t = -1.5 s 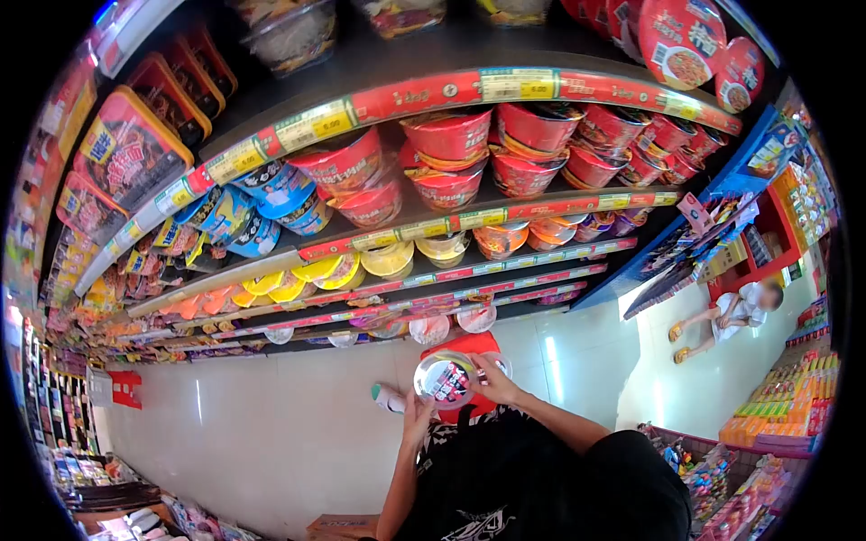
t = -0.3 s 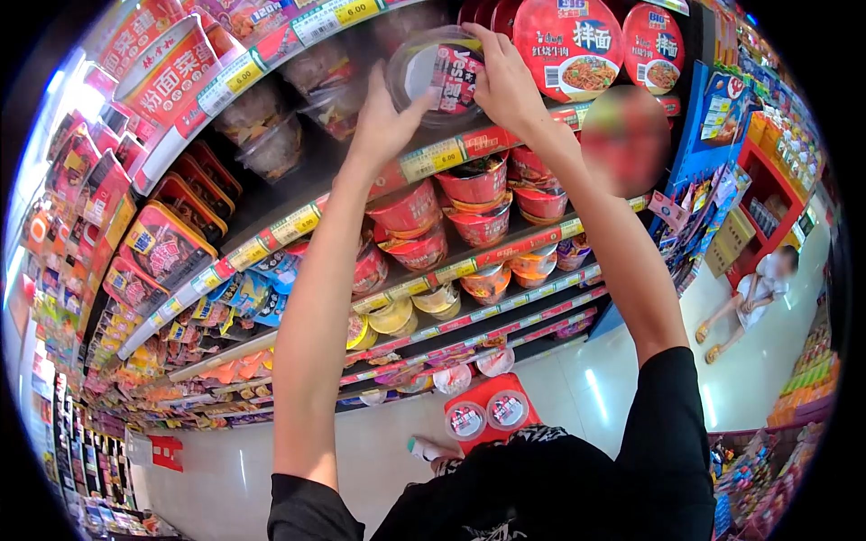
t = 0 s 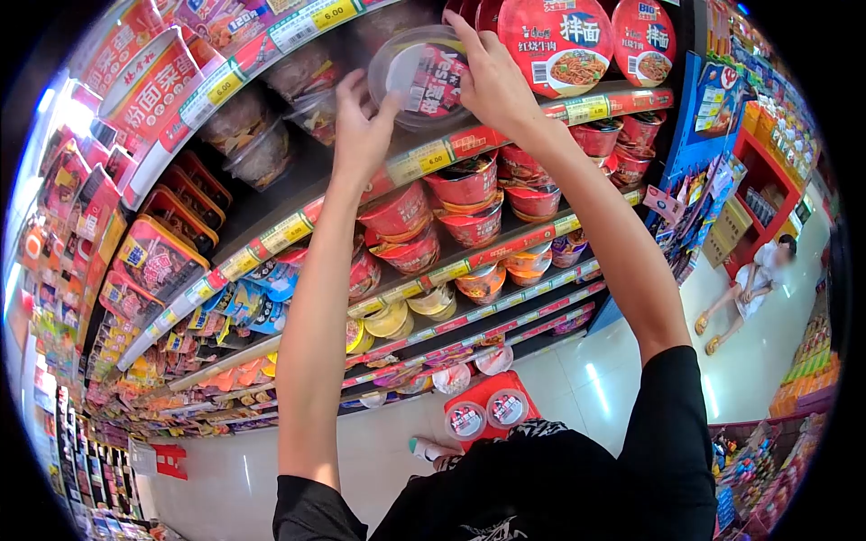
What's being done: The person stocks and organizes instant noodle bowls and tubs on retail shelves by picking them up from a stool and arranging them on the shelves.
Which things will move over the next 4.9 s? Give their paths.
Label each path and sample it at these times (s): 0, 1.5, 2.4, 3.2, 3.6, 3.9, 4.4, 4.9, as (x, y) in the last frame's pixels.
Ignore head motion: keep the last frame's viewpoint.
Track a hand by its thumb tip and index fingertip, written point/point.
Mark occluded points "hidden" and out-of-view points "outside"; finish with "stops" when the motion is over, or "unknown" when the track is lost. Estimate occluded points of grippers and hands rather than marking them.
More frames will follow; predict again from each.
clear noodle tub with yellow-green contents: (424, 78) (403, 84) (437, 74) hidden hidden hidden hidden (458, 74)
clear noodle tub with pink label: (507, 408) (507, 408) (507, 408) (507, 408) (506, 407) (508, 412) (519, 410) (477, 380)
left hand: (402, 91)/(362, 71) (398, 138)/(361, 130) (440, 139)/(396, 113) (485, 439)/(478, 435) (489, 422)/(480, 420) (498, 416)/(483, 414) (490, 415)/(490, 406) (438, 413)/(422, 379)
right hand: (467, 69)/(452, 22) (424, 88)/(455, 35) (467, 67)/(453, 19) (517, 413)/(523, 397) (514, 408)/(524, 390) (518, 413)/(531, 399) (538, 415)/(544, 406) (507, 395)/(522, 359)

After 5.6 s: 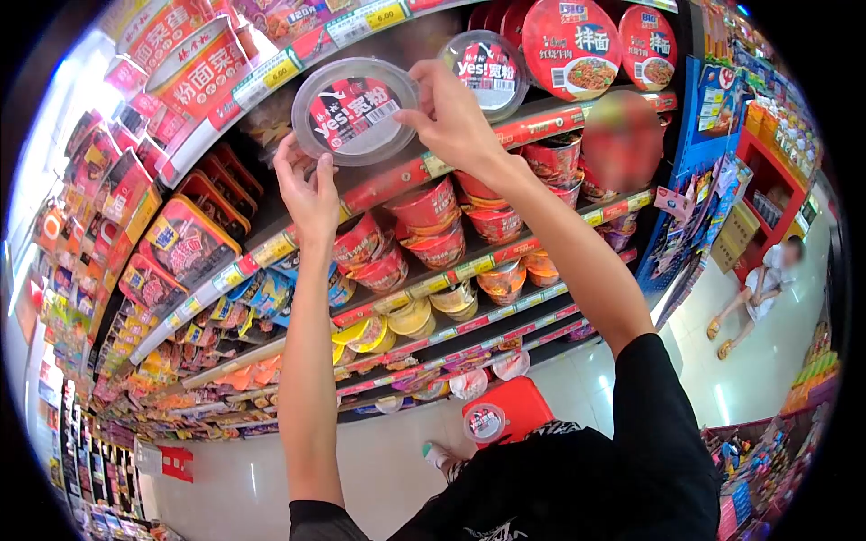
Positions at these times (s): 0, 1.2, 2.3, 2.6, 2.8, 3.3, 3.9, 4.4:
clear noodle tub with pink label: (356, 111) (374, 104) (384, 113) stops
left hand: (330, 155)/(301, 134) (362, 153)/(326, 134) (369, 158)/(328, 131) (375, 156)/(338, 143) (375, 156)/(342, 154) (395, 144)/(329, 100) stops
right hand: (402, 117)/(416, 81) (401, 140)/(396, 110) (423, 150)/(422, 123) (458, 95)/(474, 58) (453, 102)/(470, 62) stops

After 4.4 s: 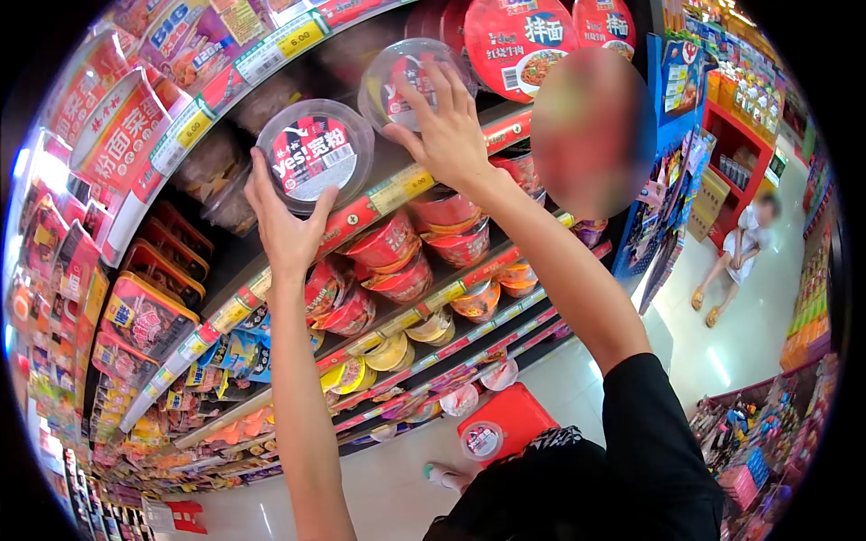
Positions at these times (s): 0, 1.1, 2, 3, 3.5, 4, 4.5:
clear noodle tub with pink label: (482, 440) (482, 440) (482, 438) (262, 356) (212, 234) (206, 229) (218, 238)
left hand: (333, 189)/(254, 149) (457, 439)/(443, 429) (472, 452)/(464, 451) (263, 390)/(224, 377) (205, 263)/(174, 255) stops
right hand: (390, 129)/(400, 81) (512, 381)/(513, 366) (492, 437)/(497, 426) (312, 360)/(297, 327) (245, 234)/(235, 194) (240, 226)/(234, 188) (252, 238)/(243, 196)

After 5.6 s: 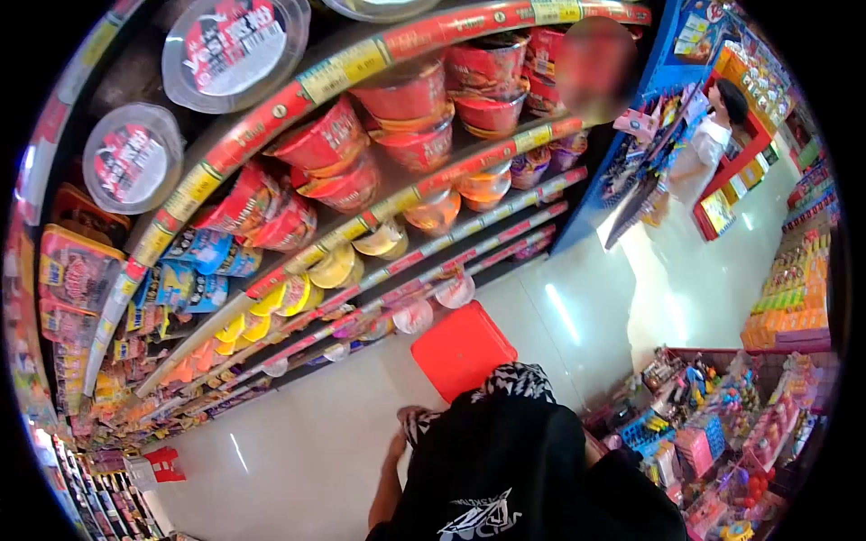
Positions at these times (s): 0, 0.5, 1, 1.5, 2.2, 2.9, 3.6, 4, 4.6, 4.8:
left hand: (404, 428)/(392, 416) (395, 476)/(388, 472) (377, 478)/(375, 473) (367, 502)/(367, 498) (407, 505)/(408, 505) (464, 450)/(462, 452) (420, 367)/(422, 367) (450, 231)/(433, 198) outside outside
right hand: (546, 416)/(554, 417) (508, 384)/(512, 377) (512, 424)/(516, 423) (517, 463)/(523, 460) (553, 415)/(555, 416) (586, 336)/(589, 334) (555, 311)/(555, 312) (553, 191)/(546, 186) outside outside

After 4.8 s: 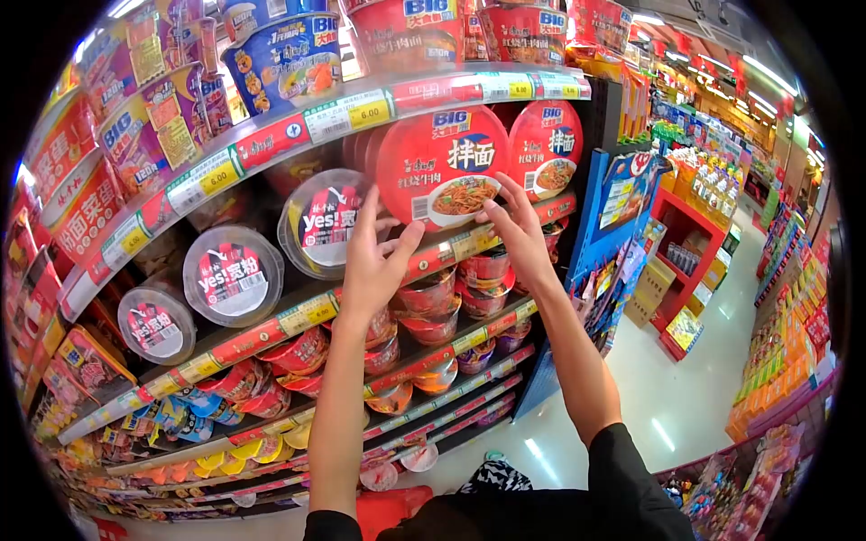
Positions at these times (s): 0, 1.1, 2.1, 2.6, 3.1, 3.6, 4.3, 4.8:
red BIG noodle bowl: (444, 166) (430, 394) (423, 467) (422, 449) (421, 429) (423, 449) (409, 504) (399, 527)
left hand: (420, 225)/(384, 185) (387, 427)/(359, 391) (398, 499)/(354, 470) (404, 478)/(362, 447) (409, 467)/(392, 456) (412, 472)/(404, 474) (393, 516)/(399, 518) (381, 539)/outside
right hand: (491, 205)/(497, 176) (478, 418)/(501, 370) (440, 476)/(436, 426) (457, 448)/(454, 397) (462, 416)/(449, 380) (444, 416)/(430, 407) (422, 482)/(418, 479) (405, 506)/(404, 502)

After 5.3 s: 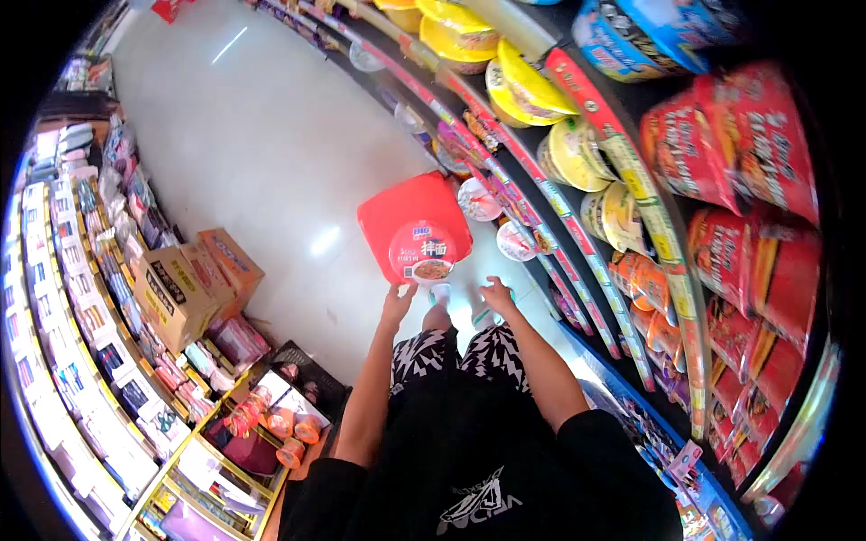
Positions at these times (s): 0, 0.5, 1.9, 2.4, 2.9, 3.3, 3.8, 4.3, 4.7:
red BIG noodle bowl: hidden hidden hidden hidden hidden (703, 510) (589, 363) (449, 284) (418, 259)
left hand: (418, 285)/(401, 281) (528, 305)/(528, 288) unknown
right hand: (479, 289)/(489, 278) (554, 331)/(560, 323) unknown

